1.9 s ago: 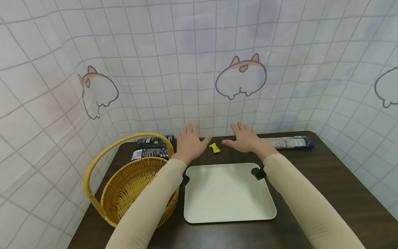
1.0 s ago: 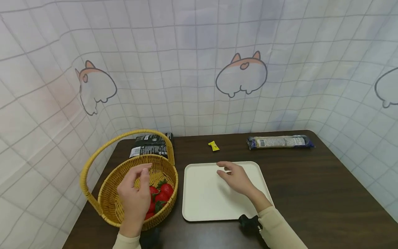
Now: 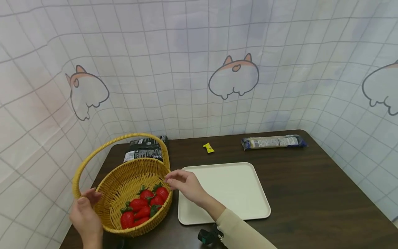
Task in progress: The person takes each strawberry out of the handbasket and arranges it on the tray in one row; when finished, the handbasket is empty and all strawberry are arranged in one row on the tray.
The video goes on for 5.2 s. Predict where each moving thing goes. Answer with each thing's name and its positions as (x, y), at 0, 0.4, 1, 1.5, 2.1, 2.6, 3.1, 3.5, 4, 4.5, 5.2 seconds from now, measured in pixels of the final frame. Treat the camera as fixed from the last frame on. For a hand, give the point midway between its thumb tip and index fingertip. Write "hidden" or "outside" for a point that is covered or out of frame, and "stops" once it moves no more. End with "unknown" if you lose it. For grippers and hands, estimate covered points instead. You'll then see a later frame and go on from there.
red strawberry: (144, 212) (144, 212) (144, 212) (144, 212) (139, 217) (136, 214) (134, 208) (135, 206) (139, 199) (166, 189) (192, 181)
left hand: (93, 188) (99, 193) stops
right hand: (167, 177) (140, 188) (135, 191) (135, 199) (138, 215) (137, 212) (135, 203) (134, 198) (141, 190) (168, 178) (191, 173)

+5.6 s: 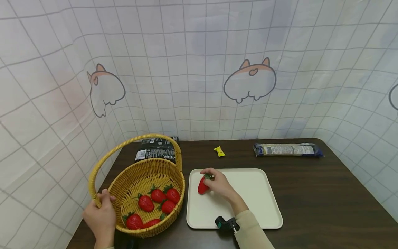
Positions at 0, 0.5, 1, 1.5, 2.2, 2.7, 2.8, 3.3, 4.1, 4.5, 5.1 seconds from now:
red strawberry: (204, 185) (199, 186) (198, 185) (195, 186) stops
right hand: (202, 175) (199, 177) (198, 178) (195, 179) (194, 179) (198, 167) (195, 166) (162, 185) (150, 194) (149, 195) (149, 207)

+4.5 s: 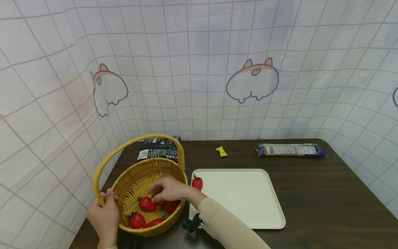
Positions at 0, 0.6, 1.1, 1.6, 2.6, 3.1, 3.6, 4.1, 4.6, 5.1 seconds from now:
red strawberry: (155, 223) (155, 223) (155, 223) (154, 223) (151, 221) (150, 201) (166, 190) (182, 185) (208, 174) (213, 177)
right hand: (152, 195) (152, 206) (156, 213) (155, 217) (153, 214) (148, 199) (165, 186) (181, 175) (205, 166) (211, 169)

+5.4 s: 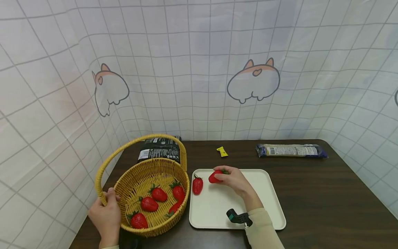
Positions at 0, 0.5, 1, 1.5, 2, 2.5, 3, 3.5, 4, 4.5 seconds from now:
red strawberry: (216, 177) (221, 179) (218, 184) (215, 185) (213, 187) (212, 187) (208, 185) stops
right hand: (214, 171) (218, 171) (214, 173) (212, 177) (211, 178) (210, 181) (206, 179) (206, 179) (206, 178) (212, 170)

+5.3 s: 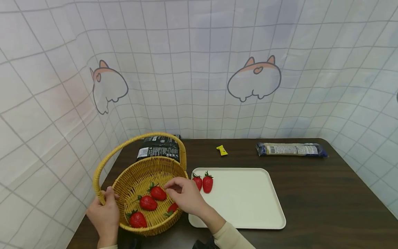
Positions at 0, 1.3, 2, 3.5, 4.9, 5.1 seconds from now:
red strawberry: (137, 220) (136, 222) (139, 219) (157, 197) (220, 160) (225, 160)
right hand: (166, 186) (138, 216) (138, 216) (158, 188) (219, 153) (224, 153)

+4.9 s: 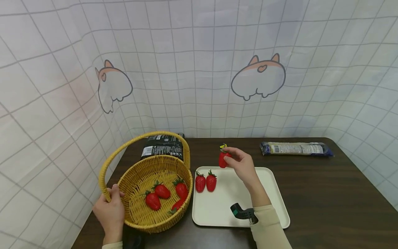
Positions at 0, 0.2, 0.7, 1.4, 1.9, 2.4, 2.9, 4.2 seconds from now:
red strawberry: (224, 159) (228, 159) (237, 161) (233, 175) (230, 179) (226, 182) (221, 182) (222, 182)
right hand: (223, 152) (227, 152) (235, 155) (230, 167) (226, 172) (223, 175) (220, 176) (226, 161)

